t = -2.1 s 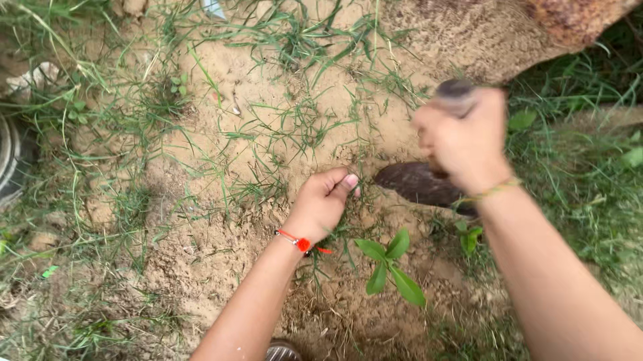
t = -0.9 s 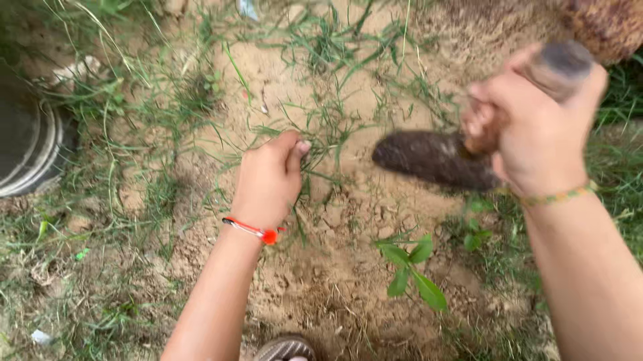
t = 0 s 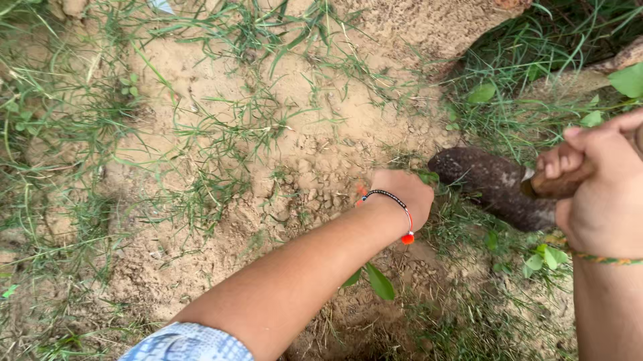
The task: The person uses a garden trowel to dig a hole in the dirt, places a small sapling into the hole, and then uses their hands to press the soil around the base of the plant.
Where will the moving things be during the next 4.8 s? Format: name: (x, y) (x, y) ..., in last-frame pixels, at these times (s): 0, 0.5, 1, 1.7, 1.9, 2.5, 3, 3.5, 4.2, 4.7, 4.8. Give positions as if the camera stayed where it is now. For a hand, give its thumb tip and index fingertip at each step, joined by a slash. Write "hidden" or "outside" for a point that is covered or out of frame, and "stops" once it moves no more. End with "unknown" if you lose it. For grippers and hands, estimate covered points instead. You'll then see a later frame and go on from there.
garden trowel with dark blade and wooden handle: (504, 189) (447, 193) (433, 184) (465, 166) (432, 176) (417, 196) (470, 188) (528, 218) (482, 163) (468, 224) (489, 222)
left hand: (411, 209)/(409, 208) (394, 232)/(393, 232) (396, 239)/(396, 243) (388, 238)/(386, 238) (389, 237)/(387, 240) (394, 270)/(391, 270) (394, 298)/(393, 297) (395, 278)/(407, 254) (387, 281)/(395, 270) (382, 267)/(398, 224) (381, 262)/(396, 220)
right hand: (584, 136)/(591, 157) (438, 122)/(445, 133) (408, 123)/(417, 130) (457, 73)/(466, 76) (440, 83)/(448, 93) (404, 135)/(416, 146) (471, 98)/(481, 104) (582, 160)/(598, 173) (495, 95)/(501, 116) (447, 167)/(454, 173) (475, 157)/(483, 166)

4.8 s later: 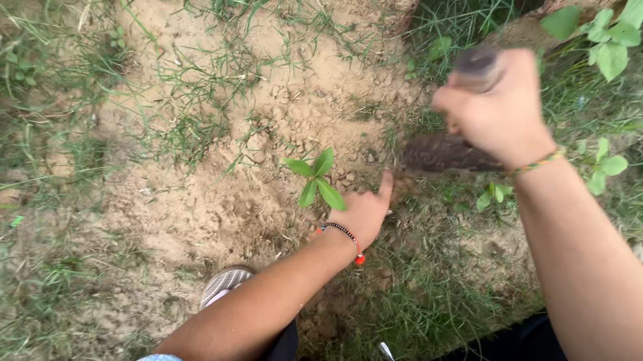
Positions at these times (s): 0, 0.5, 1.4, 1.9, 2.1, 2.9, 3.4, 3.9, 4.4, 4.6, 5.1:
garden trowel with dark blade and wooden handle: (452, 155) (420, 94) (365, 162) (371, 166) (374, 163) (376, 161) (376, 160) (350, 103) (354, 115) (352, 117) (340, 122)
left hand: (367, 209)/(383, 171) (384, 245)/(386, 241) (318, 241)/(308, 210) (288, 209)/(289, 206) (298, 205)/(296, 208) (313, 201)/(310, 201) (266, 136)/(270, 136) (264, 83)/(259, 88) (275, 87)/(279, 95) (195, 61)/(195, 63) (245, 133)/(262, 95)
right hand: (442, 94)/(447, 101) (451, 40)/(481, 28) (369, 135)/(379, 140) (386, 122)/(394, 129) (396, 113)/(404, 125) (392, 115)/(406, 125) (392, 112)/(406, 118) (384, 18)/(399, 32) (375, 53)/(386, 53) (370, 60)/(379, 64) (351, 77)/(361, 86)

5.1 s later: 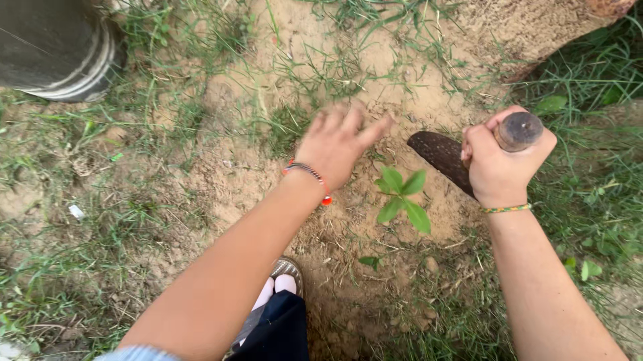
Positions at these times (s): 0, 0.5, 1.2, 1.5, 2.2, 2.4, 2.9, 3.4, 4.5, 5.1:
garden trowel with dark blade and wooden handle: (449, 160) (450, 160) (421, 84) (388, 112) (405, 73) (414, 97) (409, 72) (410, 101) (400, 104) (384, 119)
left hand: (349, 144)/(379, 115) (342, 133)/(349, 128) (334, 108)/(336, 96) (328, 112)/(331, 102) (360, 134)/(344, 98) (334, 140)/(334, 134) (344, 120)/(340, 117) (345, 109)/(340, 119) (257, 109)/(247, 99) (309, 143)/(301, 139)
right hand: (475, 123)/(484, 134) (477, 128)/(487, 134) outside/(473, 2) (362, 27)/(369, 35) outside outside/(441, 3) outside (425, 8)/(445, 8) (394, 10)/(405, 14) (383, 34)/(395, 37)

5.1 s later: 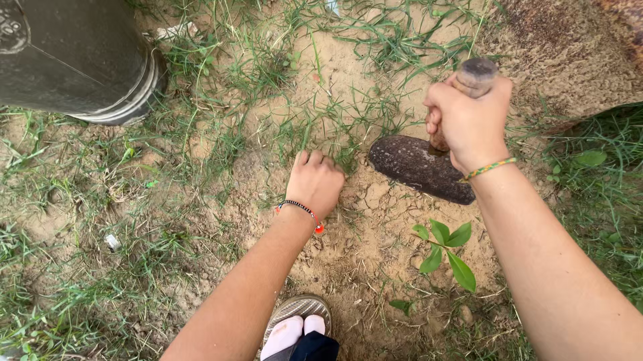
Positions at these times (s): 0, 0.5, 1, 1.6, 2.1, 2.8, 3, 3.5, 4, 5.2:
garden trowel with dark blade and wooden handle: (424, 167) (394, 158) (394, 160) (389, 173) (464, 90) (486, 66) (443, 41) (452, 56) (436, 57) (378, 124)
left hand: (338, 178)/(330, 172) (346, 140)/(339, 151) (346, 172)/(344, 150) (317, 132)/(318, 132) (329, 138)/(331, 90) (386, 114)/(384, 118) (385, 108)/(385, 110) (389, 107)/(385, 114) (278, 104)/(281, 88) (294, 157)/(294, 144)
right hand: (430, 88)/(443, 93) (398, 57)/(411, 62) (383, 80)/(390, 89) (382, 89)/(391, 87) (524, 10)/(547, 17) outside outside outside outside (381, 37)/(385, 44)

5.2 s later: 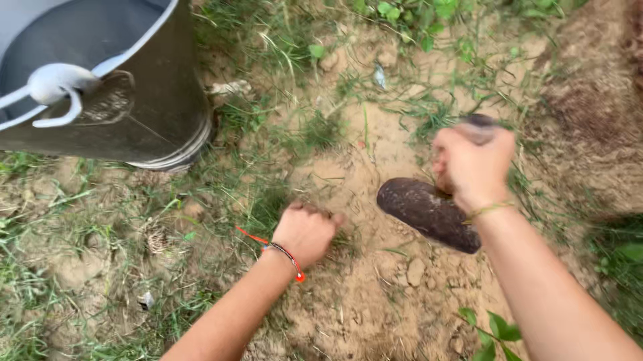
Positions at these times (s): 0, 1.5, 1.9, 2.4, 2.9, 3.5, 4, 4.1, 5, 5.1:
garden trowel with dark blade and wooden handle: (430, 212) (368, 191) (384, 211) (372, 214) (341, 210) (462, 197) (532, 237) (540, 244) (496, 265) (520, 263)
left hand: (335, 227)/(336, 213) (317, 222)/(310, 228) (325, 232)/(310, 242) (289, 235)/(275, 251) (208, 195)/(200, 210) (234, 273)/(242, 196) (419, 331)/(436, 269) (405, 325)/(415, 275) (407, 295)/(407, 259) (413, 289)/(414, 253)
right hand: (439, 131)/(443, 138) (404, 117)/(435, 124) (375, 136)/(383, 144) (374, 144)/(381, 151) (349, 133)/(375, 123) (492, 129)/(502, 138) (594, 185)/(608, 199) (604, 194)/(618, 208) (523, 233)/(527, 243) (566, 236)/(564, 246)

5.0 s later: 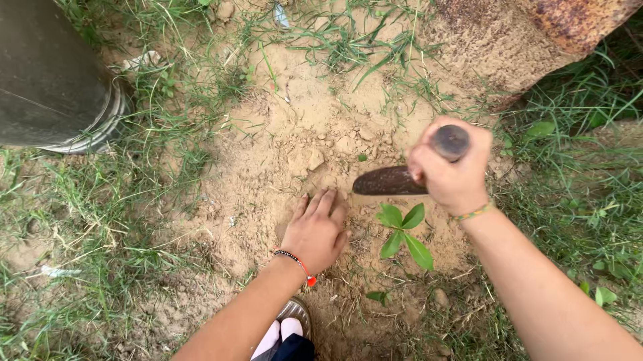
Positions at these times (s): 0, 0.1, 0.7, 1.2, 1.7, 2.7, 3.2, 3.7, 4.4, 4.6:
garden trowel with dark blade and wooden handle: (400, 180) (416, 172) (464, 176) (406, 191) (397, 149) (410, 193) (411, 194) (418, 191) (370, 174) (390, 173)
left hand: (347, 234)/(342, 201) (351, 227)/(346, 193) (370, 213)/(367, 192) (347, 211)/(353, 193) (340, 232)/(342, 204) (381, 252)/(383, 233) (376, 252)/(381, 229) (375, 256)/(369, 221) (357, 236)/(355, 196) (341, 217)/(328, 193)
right hand: (417, 144)/(422, 152) (450, 135)/(449, 145) (516, 149)/(518, 166) (422, 161)/(429, 167) (428, 126)/(433, 132) (419, 163)/(425, 171) (422, 163)/(431, 171) (447, 157)/(453, 173) (384, 158)/(391, 163) (412, 148)/(414, 154)

